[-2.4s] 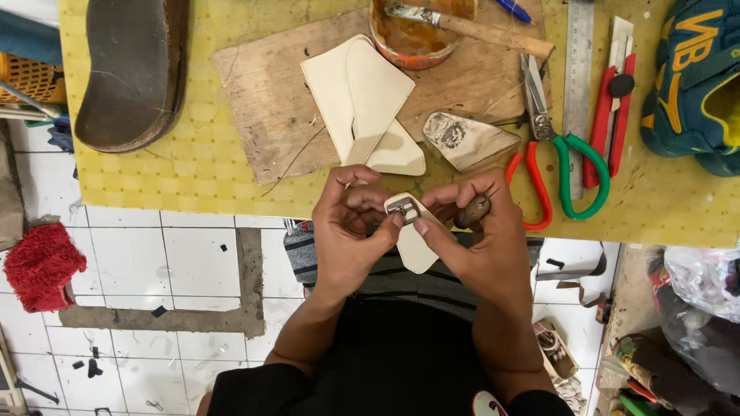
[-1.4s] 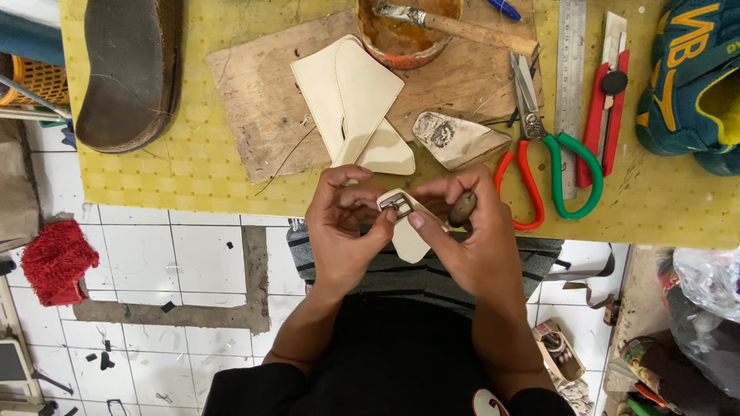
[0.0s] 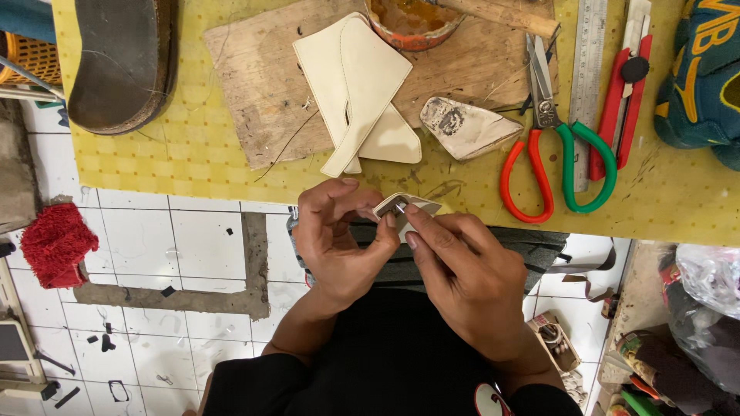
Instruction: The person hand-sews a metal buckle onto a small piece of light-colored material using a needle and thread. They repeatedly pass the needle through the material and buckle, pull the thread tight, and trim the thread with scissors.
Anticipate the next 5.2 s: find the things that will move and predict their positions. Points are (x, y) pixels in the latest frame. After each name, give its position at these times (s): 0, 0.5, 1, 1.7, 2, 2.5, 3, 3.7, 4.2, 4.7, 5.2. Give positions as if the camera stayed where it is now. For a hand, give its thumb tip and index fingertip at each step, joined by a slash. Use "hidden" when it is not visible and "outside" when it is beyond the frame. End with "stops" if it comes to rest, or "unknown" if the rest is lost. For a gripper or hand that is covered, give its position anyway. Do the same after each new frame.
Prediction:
small cream leather piece: (410, 211) (407, 212) (409, 211) (401, 235) (400, 242) (399, 248) (403, 244) (419, 239) (438, 241) (390, 183) (429, 141)
metal buckle: (393, 208) (393, 212) (394, 214) hidden hidden hidden hidden hidden hidden (373, 126) (389, 75)
wooden-handled awl: hidden hidden hidden (435, 260) (432, 283) hidden hidden hidden hidden (445, 134) (445, 134)
left hand: (392, 214)/(352, 190) (391, 219)/(350, 197) (391, 220)/(350, 201) (412, 252)/(386, 238) (411, 279)/(393, 299) (400, 299)/(395, 324) (418, 278)/(398, 310) (428, 268)/(414, 305) (432, 277)/(439, 265) (380, 127)/(367, 104) (410, 140)/(393, 108)
right hand: (414, 232)/(412, 209) (416, 237)/(410, 211) (416, 236)/(409, 212) (428, 262)/(416, 216) (435, 279)/(415, 244) (441, 282)/(433, 266) (438, 271)/(439, 262) (449, 259)/(453, 256) (459, 250)/(477, 205) (464, 225)/(498, 144) outside

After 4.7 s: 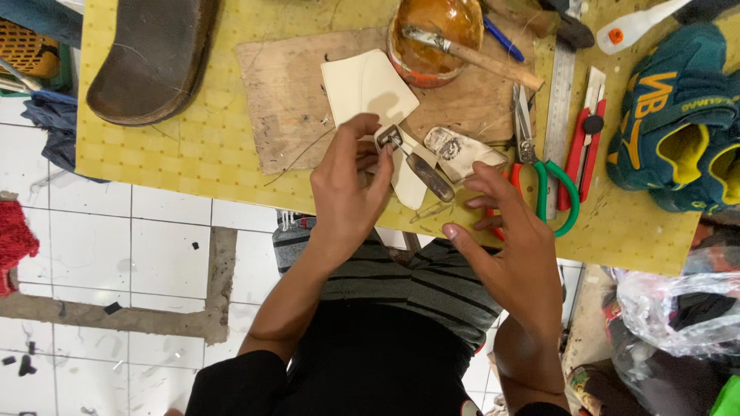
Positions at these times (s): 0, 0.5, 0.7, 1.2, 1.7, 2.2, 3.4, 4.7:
small cream leather piece: (406, 177) (431, 152) (419, 143) stops
metal buckle: (390, 140) (405, 113) (397, 120) stops
spool of cream thread: hidden outside outside outside (380, 177) (235, 67) outside (249, 4)
left hand: (386, 145)/(378, 126) (411, 155)/(402, 129) (400, 175)/(391, 156) (390, 168)/(370, 125) (366, 179)/(381, 179) (220, 76)/(248, 73) outside (363, 211)/(360, 200)
right hand: (448, 229)/(476, 165) outside outside outside (421, 219)/(403, 167) (580, 120)/(568, 122) (595, 268)/(582, 239) (441, 202)/(434, 200)

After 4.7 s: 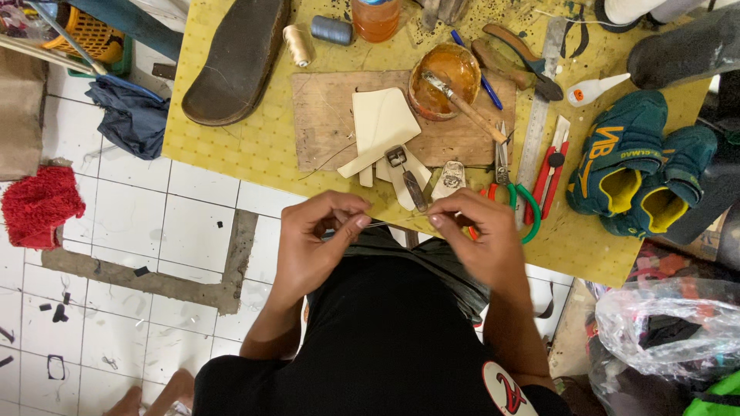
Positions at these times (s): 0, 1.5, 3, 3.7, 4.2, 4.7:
small cream leather piece: (405, 180) (405, 180) (431, 202) (431, 211) (423, 210) (419, 193)
left hand: (369, 217)/(368, 208) (360, 251)/(366, 264) (419, 171)/(426, 170) (423, 191)/(429, 189) (414, 194)/(424, 193) (420, 199)/(420, 195)
right hand: (431, 217)/(425, 215) (494, 188)/(482, 185) (440, 179)/(427, 183) (447, 188)/(438, 199) (440, 187)/(430, 193) (437, 202)/(426, 204)

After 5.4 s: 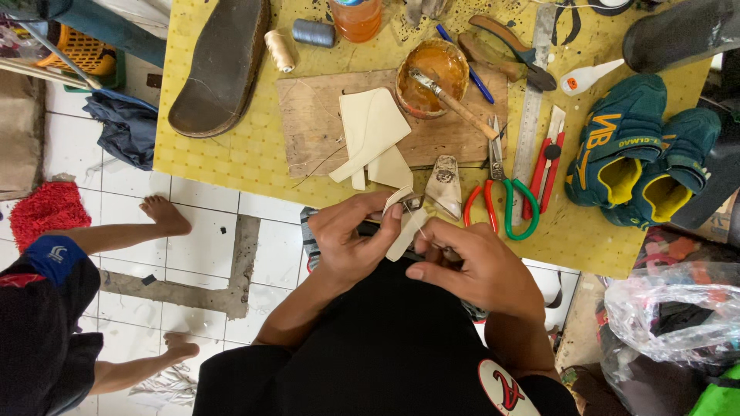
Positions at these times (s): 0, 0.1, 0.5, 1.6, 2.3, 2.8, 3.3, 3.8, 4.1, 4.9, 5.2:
small cream leather piece: (404, 228) (401, 226) (393, 220) (392, 215) (340, 188) (394, 222) (421, 236) (418, 232) (398, 224) (409, 228) (411, 230)
metal buckle: (409, 205) (405, 201) (401, 203) (398, 194) (338, 165) (405, 207) (429, 205) (430, 206) (410, 202) (408, 205) (412, 208)
wooden-handled awl: (449, 257) (459, 268) (448, 246) hidden (612, 316) (451, 226) (469, 215) (468, 220) (456, 224) hidden hidden
left hand: (397, 203)/(396, 202) (393, 200)/(392, 199) (388, 205)/(388, 205) (387, 198)/(387, 199) (326, 171)/(324, 166) (401, 200)/(398, 200) (267, 141)/(258, 134) (311, 170)/(321, 162) (402, 203)/(402, 198) (405, 217)/(404, 195) (400, 219)/(404, 208)
right hand: (413, 270)/(422, 257) (418, 288)/(429, 284) (405, 220)/(408, 206) (496, 277)/(479, 222) (562, 320)/(560, 252) (406, 224)/(413, 192) (422, 216)/(423, 193) (422, 224)/(428, 199) (413, 218)/(417, 190) (415, 218)/(424, 198) (417, 221)/(427, 206)

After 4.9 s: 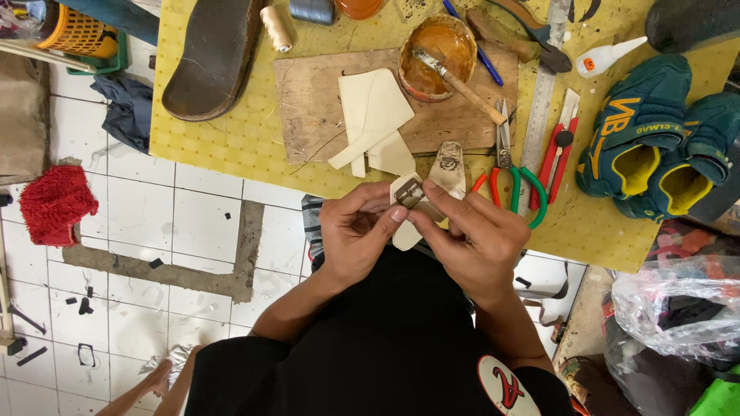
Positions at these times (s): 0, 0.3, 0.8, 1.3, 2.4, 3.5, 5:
small cream leather piece: (409, 217) (412, 219) (406, 230) (416, 239) stops
metal buckle: (408, 193) (413, 196) (406, 203) (415, 212) (418, 213) stops
left hand: (406, 205)/(405, 183) (401, 207)/(405, 196) (391, 211)/(397, 203) (405, 220)/(409, 212) (403, 219)/(412, 214) (399, 219)/(406, 216) (407, 210)/(415, 212)
right hand: (416, 206)/(426, 186) (418, 210)/(429, 195) (416, 222)/(426, 201) (427, 208)/(425, 207) stops

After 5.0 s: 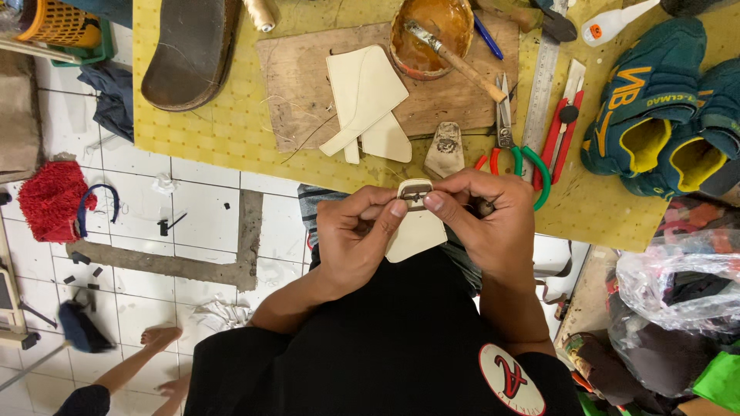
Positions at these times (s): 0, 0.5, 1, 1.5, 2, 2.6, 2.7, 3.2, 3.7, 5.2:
small cream leather piece: (415, 225) (416, 226) (414, 225) (413, 222) (417, 225) (406, 220) (403, 216) (391, 213) (385, 213) (404, 248)
metal buckle: (416, 196) (417, 197) (417, 197) (416, 195) (416, 203) (397, 197) (391, 195) (381, 198) (374, 207) hidden
wooden-handled awl: (483, 207) (484, 208) (484, 208) (481, 201) (483, 201) (508, 191) hidden hidden hidden hidden
left hand: (401, 198)/(409, 200) (403, 201)/(411, 203) (401, 199)/(407, 202) (401, 197)/(407, 199) (408, 209)/(410, 207) (394, 202)/(392, 200) (385, 199)/(380, 197) (377, 202)/(371, 196) (371, 211)/(363, 202) (411, 272)/(397, 257)
right hand: (422, 192)/(424, 194) (426, 191)/(425, 195) (422, 199)/(426, 194) (421, 200)/(429, 192) (418, 208)/(429, 201) (477, 169)/(477, 154) (518, 161)/(517, 150) (413, 230)/(406, 212) (402, 237)/(396, 216) (435, 275)/(419, 249)

